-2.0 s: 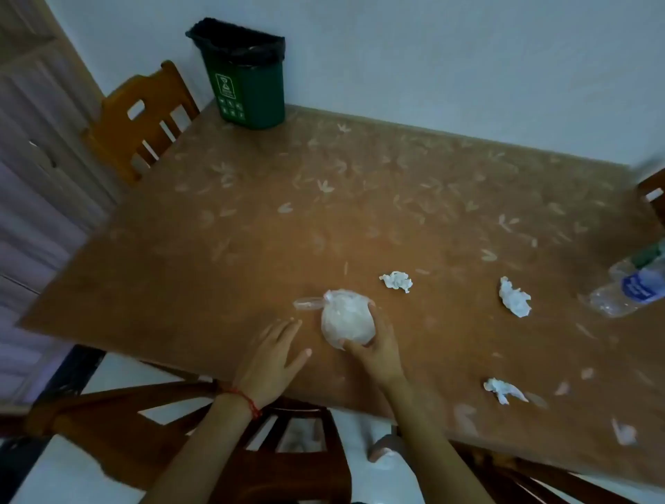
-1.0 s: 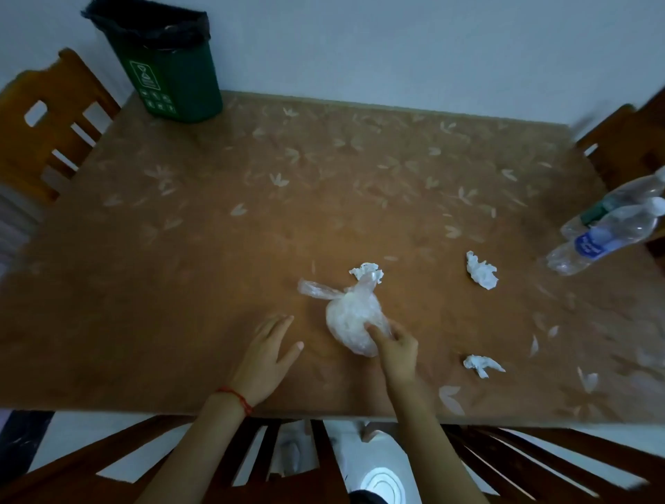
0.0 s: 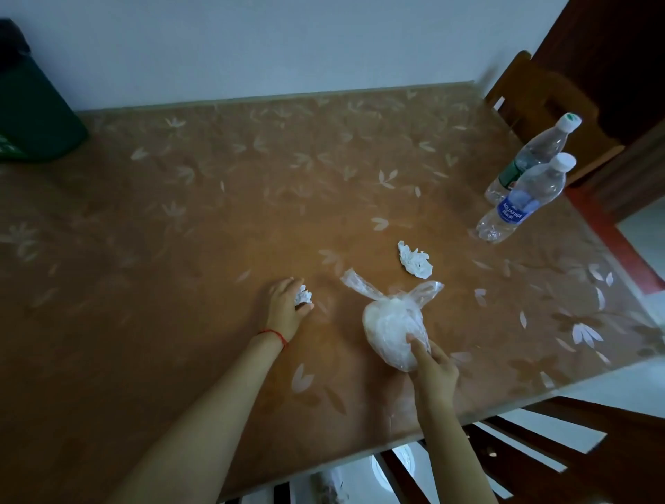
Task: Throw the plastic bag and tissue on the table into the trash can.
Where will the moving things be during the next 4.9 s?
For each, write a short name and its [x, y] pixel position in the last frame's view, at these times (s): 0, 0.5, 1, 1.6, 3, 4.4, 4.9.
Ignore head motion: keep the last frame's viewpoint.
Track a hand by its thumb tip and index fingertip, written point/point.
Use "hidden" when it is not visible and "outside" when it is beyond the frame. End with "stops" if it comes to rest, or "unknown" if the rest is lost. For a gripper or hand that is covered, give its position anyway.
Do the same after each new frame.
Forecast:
knotted white plastic bag: [395, 328] [382, 330] [335, 332] [193, 417] hidden hidden outside
crumpled white tissue: [302, 296] [296, 312] [231, 358] outside hidden hidden hidden
left hand: [311, 305]/[301, 282] [293, 316]/[296, 319] [238, 354]/[240, 357] outside unknown
right hand: [406, 337]/[407, 338] [395, 338]/[394, 343] [350, 337]/[348, 341] [211, 420]/[215, 409] unknown

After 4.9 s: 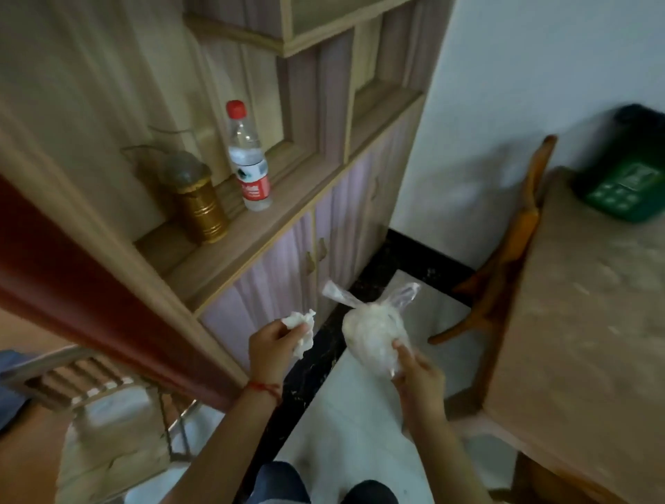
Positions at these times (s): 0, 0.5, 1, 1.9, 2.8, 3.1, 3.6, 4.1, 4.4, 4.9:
knotted white plastic bag: [374, 335] [428, 322] [477, 236] [509, 137] [580, 126] [600, 130] [643, 113] outside outside hidden
crumpled white tissue: [301, 329] [360, 293] [422, 214] [468, 127] [543, 113] [571, 119] [587, 121] [596, 119] [596, 121] [604, 119]
left hand: [306, 321]/[309, 332] [367, 289]/[365, 298] [425, 214]/[430, 214] [475, 124]/[466, 133] [546, 115]/[544, 113] [576, 121]/[578, 116] [595, 122]/[590, 121] [603, 120]/[601, 117] [603, 121]/[597, 123] [611, 121]/[607, 118]
right hand: [392, 343]/[390, 358] [440, 334]/[439, 336] [489, 242]/[485, 245] [518, 142]/[512, 143] [588, 131]/[584, 131] [611, 128]/[603, 140] [649, 114]/[645, 122] outside outside [611, 152]/[634, 149]

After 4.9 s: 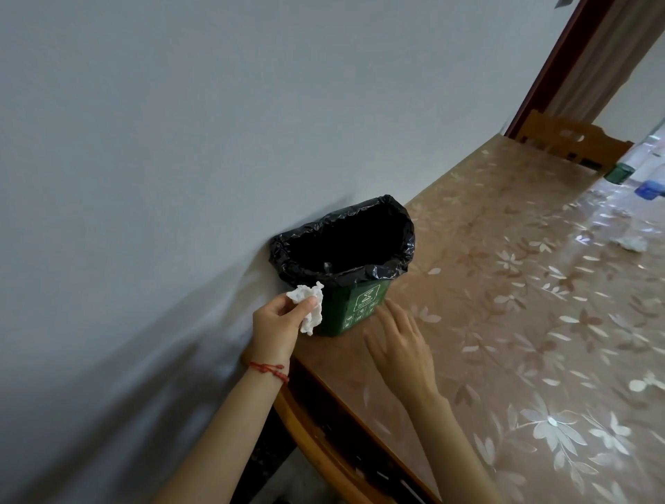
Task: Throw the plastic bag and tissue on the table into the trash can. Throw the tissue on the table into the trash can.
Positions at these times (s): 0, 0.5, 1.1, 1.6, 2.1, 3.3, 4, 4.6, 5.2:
crumpled white tissue: [308, 306] [330, 238] hidden hidden hidden hidden hidden hidden hidden
left hand: [313, 298]/[313, 307] [336, 234]/[331, 248] [331, 241]/[321, 229] [358, 337]/[349, 309] [407, 381]/[404, 346] outside outside unknown
right hand: [366, 333]/[376, 308] [364, 360]/[373, 331] [366, 354]/[376, 329] [399, 385]/[413, 361] [454, 429]/[476, 412] outside outside unknown

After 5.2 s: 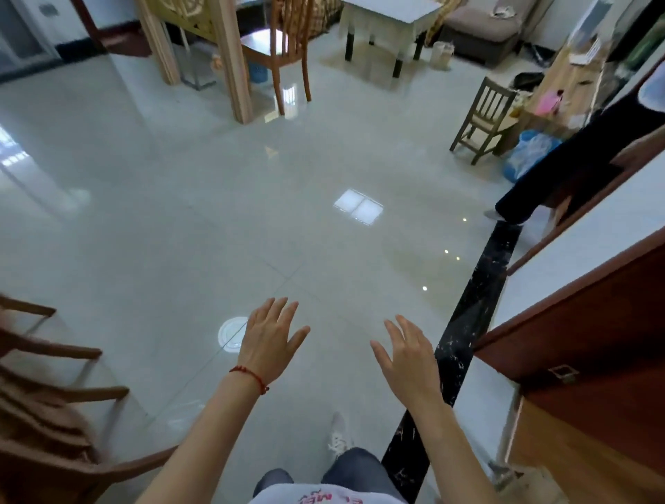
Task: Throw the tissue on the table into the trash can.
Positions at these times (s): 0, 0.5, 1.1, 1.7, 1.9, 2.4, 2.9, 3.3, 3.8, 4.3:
left hand: [305, 326]/[293, 299] [267, 247]/[245, 252] [147, 189]/[128, 193] [89, 115]/[71, 123] [60, 89]/[51, 114] outside outside outside outside outside
right hand: [374, 340]/[389, 317] [320, 249]/[325, 233] [202, 181]/[205, 169] [140, 112]/[141, 106] [118, 101]/[119, 96] [40, 68]/[44, 64] outside outside outside outside

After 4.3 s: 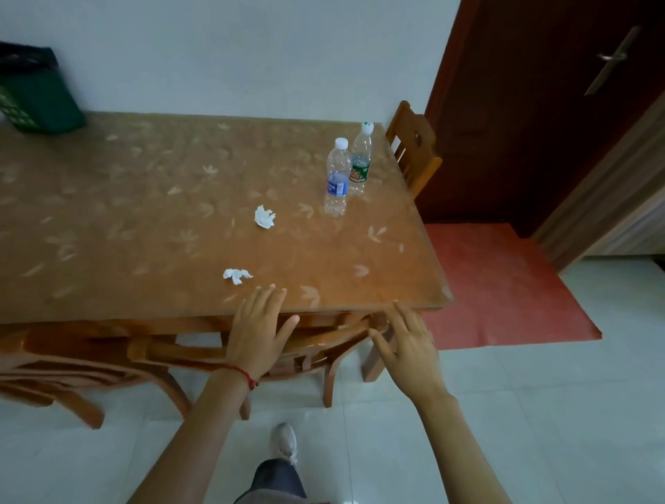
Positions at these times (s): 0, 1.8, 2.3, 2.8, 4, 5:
small twisted white tissue: [237, 275] hidden hidden [212, 267] [76, 326] outside
larger crumpled white tissue: [264, 217] [264, 217] [260, 214] [260, 227] [160, 267] outside

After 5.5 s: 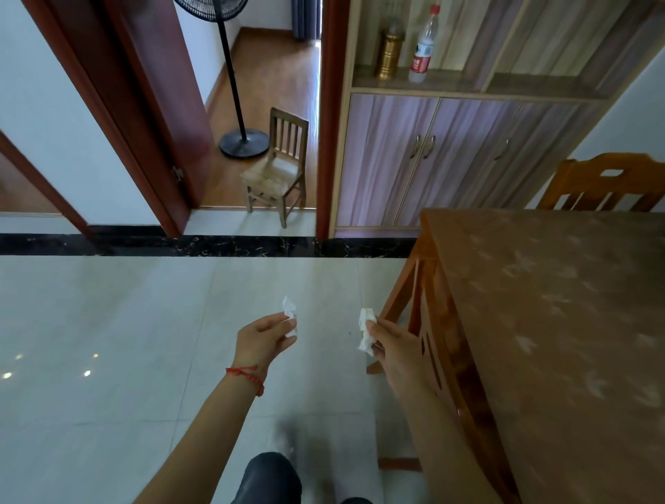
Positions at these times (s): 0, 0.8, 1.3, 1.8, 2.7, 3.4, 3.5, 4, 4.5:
small twisted white tissue: [290, 315] [296, 178] [341, 132] [380, 116] [463, 114] [541, 114] [552, 116] [603, 114] [658, 132]
larger crumpled white tissue: [367, 330] [350, 202] [378, 159] [405, 149] [473, 150] [548, 143] [560, 142] [603, 142] [650, 163]
left hand: [294, 321]/[292, 315] [299, 183]/[298, 180] [342, 136]/[343, 134] [380, 117]/[381, 116] [461, 118]/[465, 113] [539, 118]/[545, 114] [550, 120]/[556, 116] [600, 117]/[605, 113] [653, 134]/[659, 132]
right hand: [368, 320]/[371, 322] [347, 193]/[349, 189] [377, 150]/[376, 147] [404, 135]/[404, 138] [475, 135]/[473, 134] [555, 128]/[557, 124] [567, 128]/[568, 123] [614, 126]/[613, 125] [663, 145]/[663, 146]

